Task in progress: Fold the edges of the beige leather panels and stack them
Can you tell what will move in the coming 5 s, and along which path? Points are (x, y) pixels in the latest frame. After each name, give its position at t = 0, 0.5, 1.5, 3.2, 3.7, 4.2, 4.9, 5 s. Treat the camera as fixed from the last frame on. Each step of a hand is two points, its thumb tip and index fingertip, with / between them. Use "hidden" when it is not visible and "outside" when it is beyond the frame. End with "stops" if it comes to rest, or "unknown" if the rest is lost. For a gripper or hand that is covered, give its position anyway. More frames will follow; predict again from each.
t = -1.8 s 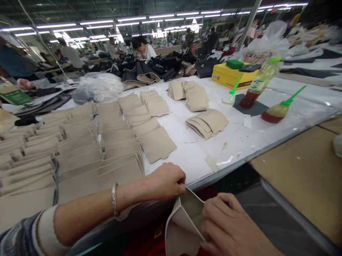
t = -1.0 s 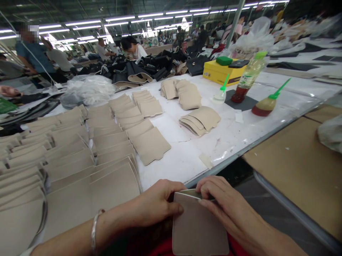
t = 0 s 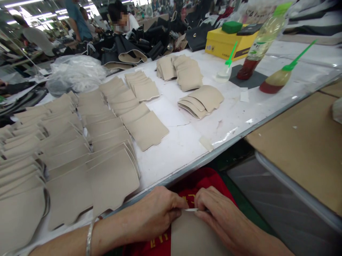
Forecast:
beige leather panel: (193, 236) (198, 238) (207, 223) (215, 98) stops
beige leather panel: (148, 130) (148, 130) (148, 130) hidden hidden (185, 211) (185, 225) (184, 226)
left hand: (177, 215)/(178, 227) (194, 213)/(192, 225) (186, 208)/(177, 218) unknown
right hand: (198, 208)/(202, 219) (201, 210)/(201, 214) (225, 206)/(239, 225) unknown

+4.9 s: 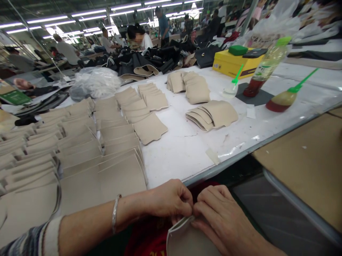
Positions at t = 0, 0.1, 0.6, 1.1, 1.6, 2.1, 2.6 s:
beige leather panel: (190, 239) (189, 240) (188, 234) (207, 237) (196, 255) outside outside
left hand: (187, 215)/(188, 216) (185, 216)/(187, 217) (184, 199)/(182, 204) (210, 209)/(200, 208) (183, 242)/(180, 244) (188, 242)/(176, 249) (196, 242)/(193, 254)
right hand: (195, 213)/(198, 221) (194, 212)/(197, 221) (199, 224)/(201, 231) (214, 207)/(216, 217) (209, 233)/(207, 244) (206, 233)/(205, 247) (206, 236)/(207, 249)

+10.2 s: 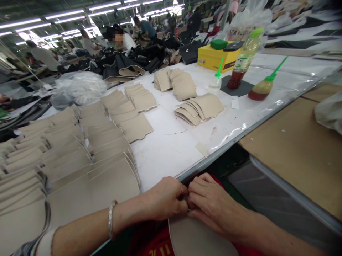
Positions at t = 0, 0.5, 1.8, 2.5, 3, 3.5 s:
beige leather panel: (197, 238) (190, 212) (178, 232) (187, 246) (191, 244) (198, 246)
left hand: (184, 207)/(178, 207) (179, 167)/(177, 172) (186, 197)/(181, 197) (172, 234)/(177, 237) (175, 234)/(181, 234) (188, 232)/(192, 239)
right hand: (189, 210)/(193, 212) (191, 209)/(206, 228) (191, 230)/(207, 249) (198, 221)/(201, 233) (199, 218)/(203, 230) (201, 227)/(199, 230)

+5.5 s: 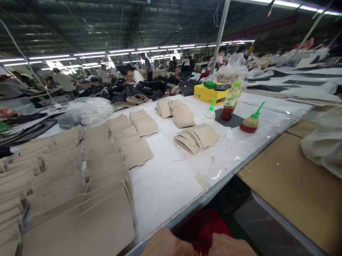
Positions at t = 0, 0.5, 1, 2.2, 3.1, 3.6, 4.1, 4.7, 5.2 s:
beige leather panel: hidden (199, 221) hidden (209, 134) stops
beige leather panel: (137, 153) (137, 153) (134, 150) (184, 197) outside outside outside outside outside
left hand: outside (174, 224)/(175, 230) (151, 163)/(151, 159) (189, 224)/(185, 221) (183, 244)/(184, 247) (182, 247)/(183, 248) outside (177, 212)/(176, 216) outside

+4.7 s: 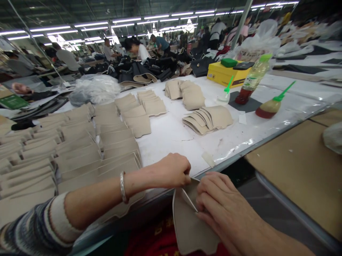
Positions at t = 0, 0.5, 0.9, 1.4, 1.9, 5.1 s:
beige leather panel: (191, 222) (186, 247) (190, 254) outside outside (231, 106)
beige leather panel: (139, 126) (139, 126) (139, 126) (139, 126) (139, 126) (192, 169)
left hand: (185, 180)/(184, 183) (197, 226)/(190, 231) (182, 251)/(186, 245) (177, 243)/(185, 247) (194, 247)/outside (195, 172)/(198, 168)

